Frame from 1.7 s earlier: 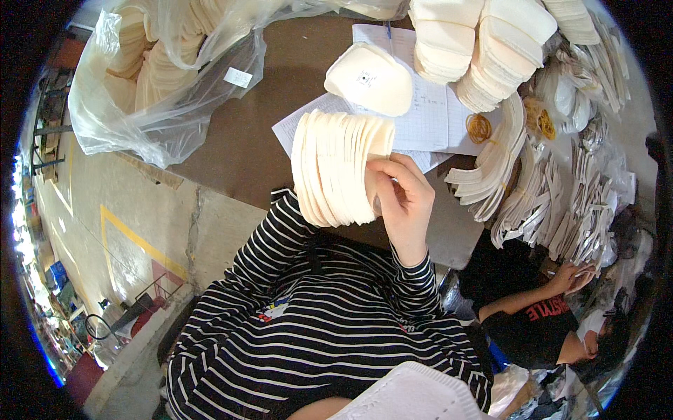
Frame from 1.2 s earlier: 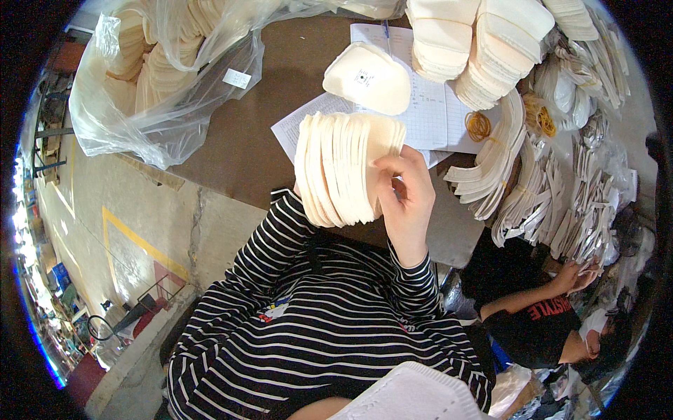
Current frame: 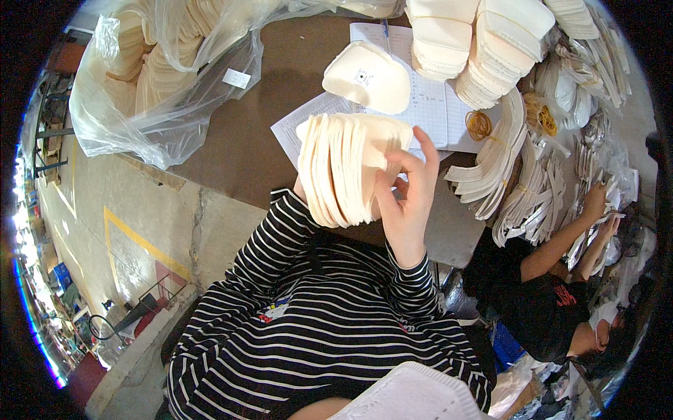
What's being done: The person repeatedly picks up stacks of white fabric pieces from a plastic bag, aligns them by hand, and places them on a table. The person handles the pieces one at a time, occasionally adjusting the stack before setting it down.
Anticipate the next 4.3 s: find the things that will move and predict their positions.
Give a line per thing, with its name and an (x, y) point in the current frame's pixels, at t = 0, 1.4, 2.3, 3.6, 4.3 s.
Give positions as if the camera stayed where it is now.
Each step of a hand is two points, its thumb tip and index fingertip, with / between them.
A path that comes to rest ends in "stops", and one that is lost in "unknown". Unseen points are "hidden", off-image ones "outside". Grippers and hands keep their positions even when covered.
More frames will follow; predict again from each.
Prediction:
stack of cream fabric pieces: (349, 168) (354, 166) (353, 164) (355, 162) (437, 155)
left hand: (325, 143)/(354, 141) (325, 138)/(361, 137) (325, 136)/(365, 131) (314, 136)/(356, 135) (358, 168)/(371, 158)
right hand: (380, 172)/(383, 161) (374, 174)/(376, 161) (367, 176)/(363, 164) (350, 186)/(367, 154) (413, 187)/(483, 144)

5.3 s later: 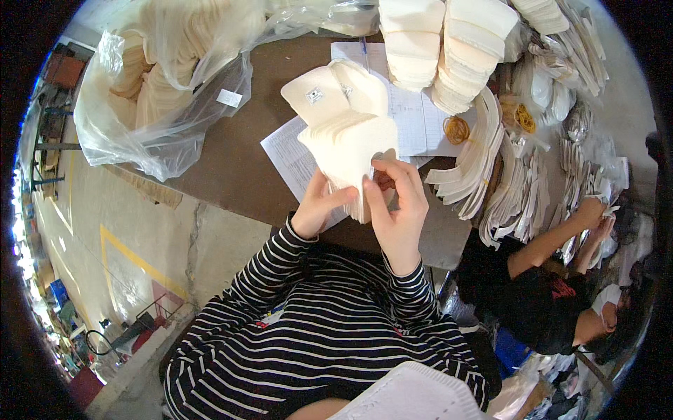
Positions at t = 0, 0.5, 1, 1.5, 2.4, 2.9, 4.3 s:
stack of cream fabric pieces: (353, 157) (353, 168) (357, 176) (346, 184) (305, 187) (317, 187) (334, 211)
yellow rubber band: hidden hidden hidden hidden (480, 143) (411, 201) (331, 235)
left hand: (353, 194)/(345, 155) (350, 191)/(337, 149) (346, 190)/(330, 150) (346, 211)/(333, 164) (272, 194)/(313, 174) (287, 194)/(332, 177) (314, 198)/(341, 193)
right hand: (358, 191)/(380, 163) (381, 183)/(382, 179) (395, 177)/(392, 164) (367, 179)/(403, 151) (485, 143)/(482, 146) (417, 186)/(409, 148) (413, 221)/(427, 143)

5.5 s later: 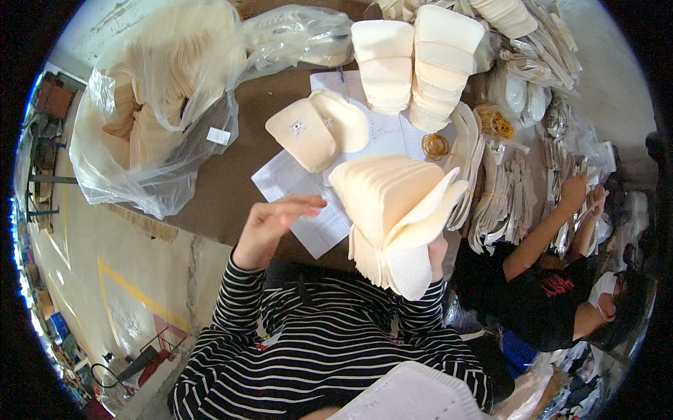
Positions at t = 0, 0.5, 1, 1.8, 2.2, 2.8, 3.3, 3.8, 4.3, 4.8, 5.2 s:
stack of cream fabric pieces: (394, 215) (331, 41) (402, 33) stops
stack of cream fabric pieces: hidden hidden hidden hidden hidden (167, 128) (166, 142) (193, 165) (300, 206) (329, 211) (347, 219)
yellow rubber band: (385, 233) (339, 33) (403, 34) hidden hidden hidden hidden hidden hidden hidden hidden
left hand: (293, 225)/(316, 206) (310, 59)/(341, 54) (395, 38)/(355, 21) (286, 88)/(287, 74) (136, 121)/(136, 122) (162, 102)/(153, 105) (150, 147)/(153, 135) (197, 186)/(173, 155) (302, 256)/(238, 183) (336, 244)/(306, 163) (338, 252)/(309, 172)
right hand: (409, 226)/(411, 168) (391, 180)/(406, 154) (367, 188)/(369, 173) (381, 192)/(378, 182) (372, 192)/(370, 175) (366, 196)/(362, 186) (368, 196)/(363, 188) (361, 197)/(356, 193) (302, 239)/(324, 169) (349, 244)/(339, 190) (355, 243)/(380, 189)

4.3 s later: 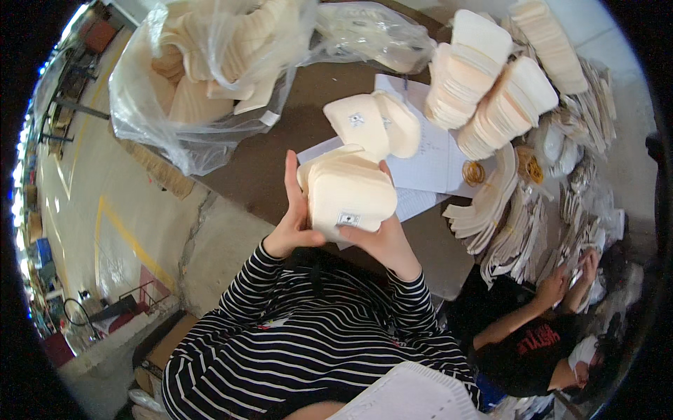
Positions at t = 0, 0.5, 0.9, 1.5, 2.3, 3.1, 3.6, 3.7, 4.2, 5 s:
thin stack of stamped cream fabric pieces: (356, 124) (356, 124) (356, 124) (356, 124) (356, 124) (356, 124) (356, 124) (356, 124) (360, 128) (369, 174)
stack of cream fabric pieces: (347, 194) (375, 208) (389, 218) (378, 216) (378, 209) (370, 223) (369, 216) (369, 214) (365, 208) (365, 208)
left hand: (336, 242)/(287, 155) (363, 241)/(359, 155) (362, 249)/(360, 165) (362, 234)/(356, 172) (357, 237)/(342, 158) (349, 244)/(346, 176) (342, 232)/(338, 179) (337, 231)/(335, 181) (343, 135)/(335, 104) (336, 177)/(321, 164)
right hand: (339, 227)/(375, 166) (376, 244)/(386, 189) (378, 245)/(420, 199) (375, 237)/(392, 201) (319, 247)/(354, 183) (370, 245)/(400, 203) (378, 236)/(398, 203) (378, 239)/(397, 205) (399, 210)/(412, 188) (385, 216)/(431, 175)

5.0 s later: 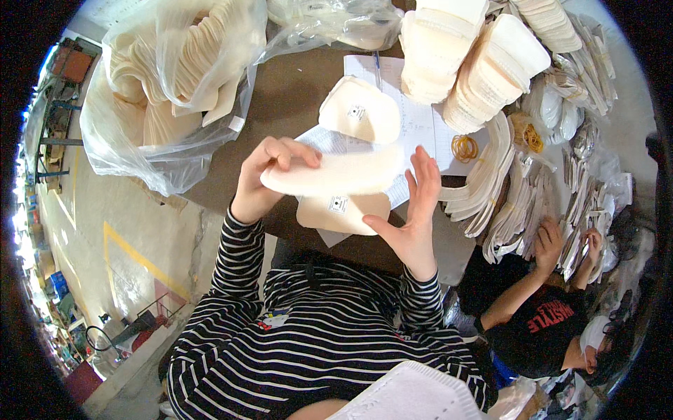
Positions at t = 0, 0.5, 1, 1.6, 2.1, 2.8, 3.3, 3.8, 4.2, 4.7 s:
stack of cream fabric pieces: (343, 208) (343, 208) (337, 221) (337, 223) (352, 178) (342, 203) (339, 205) (344, 204) stops
left hand: (306, 178)/(287, 167) (319, 208)/(312, 181) (321, 220)/(314, 180) (335, 242)/(333, 179) (339, 199)/(347, 164) (333, 182)/(362, 171) (342, 202)/(360, 173) (370, 205)/(360, 162) (334, 188)/(350, 164) (327, 179)/(352, 161)
right hand: (366, 210)/(411, 159) (374, 219)/(386, 203) (357, 231)/(372, 188) (354, 244)/(364, 207) (345, 215)/(385, 172) (361, 215)/(372, 189) (367, 215)/(385, 185) (367, 210)/(372, 197) (362, 214)/(369, 199) (362, 214)/(370, 194)

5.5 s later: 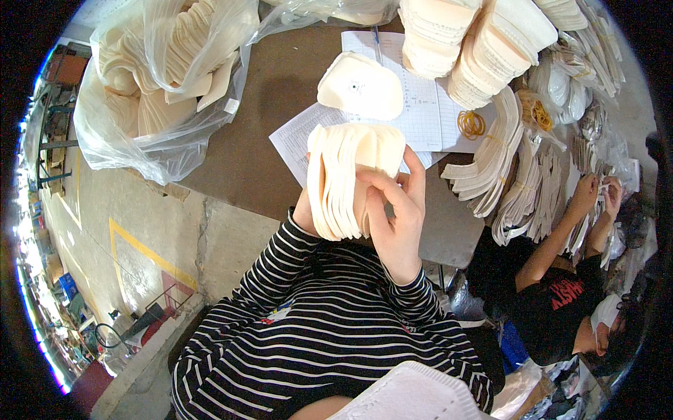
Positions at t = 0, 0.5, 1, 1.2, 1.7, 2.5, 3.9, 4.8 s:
stack of cream fabric pieces: (351, 178) (354, 177) (355, 174) (355, 173) (359, 174) (327, 172) (324, 145) (293, 181)
left hand: (318, 149)/(365, 142) (311, 147)/(363, 142) (309, 147)/(358, 139) (310, 148)/(359, 142) (317, 151)/(359, 146) (288, 156)/(323, 143) (324, 167)/(304, 120) (270, 170)/(298, 150)
right hand: (362, 194)/(363, 175) (356, 196)/(364, 179) (358, 196)/(365, 175) (353, 199)/(360, 181) (369, 195)/(359, 189) (374, 136)/(387, 107) (454, 128)/(460, 129) (472, 121)/(475, 121)

